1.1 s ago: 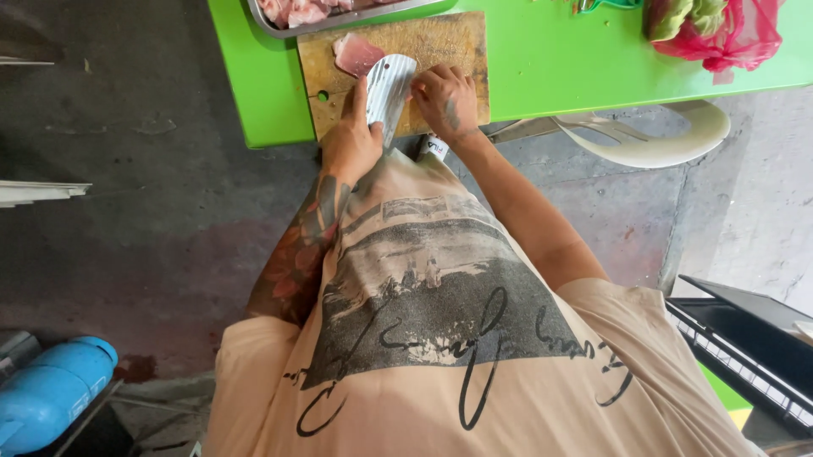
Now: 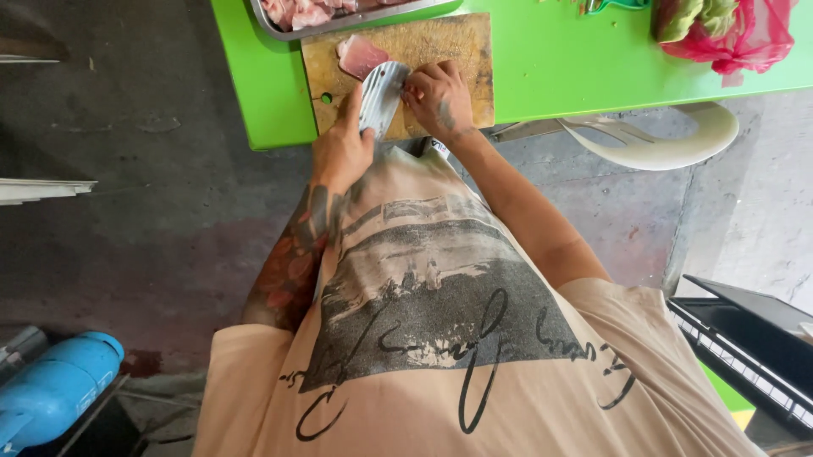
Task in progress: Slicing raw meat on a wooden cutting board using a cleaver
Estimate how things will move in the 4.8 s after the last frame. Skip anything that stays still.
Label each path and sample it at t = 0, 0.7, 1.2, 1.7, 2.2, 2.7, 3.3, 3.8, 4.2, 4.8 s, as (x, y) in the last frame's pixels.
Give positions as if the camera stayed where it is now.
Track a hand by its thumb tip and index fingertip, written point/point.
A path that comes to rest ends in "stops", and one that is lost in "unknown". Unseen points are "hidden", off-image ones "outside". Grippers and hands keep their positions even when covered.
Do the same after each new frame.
steel cleaver: (381, 98) (355, 100) (366, 77) (359, 105) (346, 111) (356, 84) (357, 107) (332, 109) (341, 87) (344, 97)
piece of raw pink meat: (366, 60) (369, 56) (387, 73) (367, 60) (379, 66) (383, 85) (381, 84) (371, 82) (370, 90) (372, 91)
left hand: (372, 127)/(356, 81) (351, 132)/(324, 89) (360, 113)/(337, 66) (357, 136)/(333, 92) (340, 142)/(314, 100) (353, 118)/(328, 74) (357, 138)/(329, 96) (331, 142)/(301, 103) (339, 120)/(307, 79) (345, 127)/(311, 89)
right hand: (404, 90)/(408, 87) (393, 79)/(395, 66) (390, 78)/(389, 72) (388, 78)/(389, 76) (408, 82)/(407, 72) (381, 93)/(383, 89) (384, 88)/(386, 89) (380, 77)/(384, 73) (373, 83)/(375, 86) (373, 80)/(374, 77)

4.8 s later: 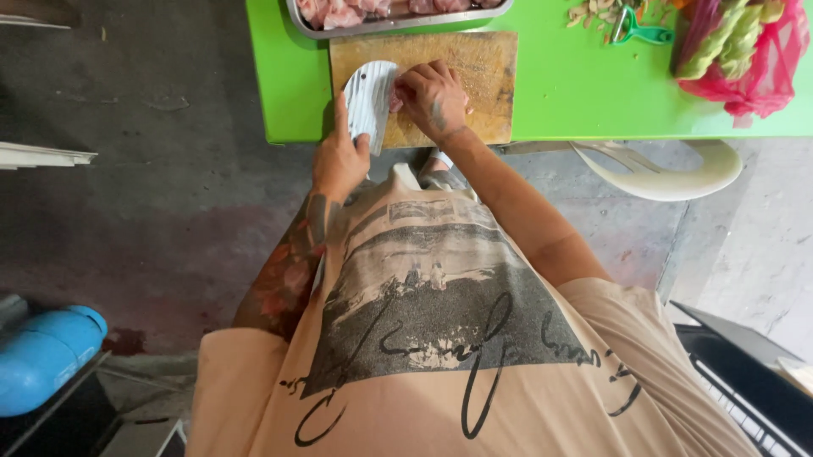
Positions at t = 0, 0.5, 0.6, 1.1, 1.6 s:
steel cleaver: (368, 102) (374, 96) (378, 82) (384, 89) (370, 142)
left hand: (367, 131)/(337, 90) (373, 130)/(344, 90) (375, 123)/(348, 81) (381, 126)/(354, 85) (358, 170)/(342, 123)
right hand: (399, 87)/(400, 85) (403, 89)/(403, 88) (403, 89)/(403, 90) (406, 88)/(406, 89) (414, 77)/(417, 80)

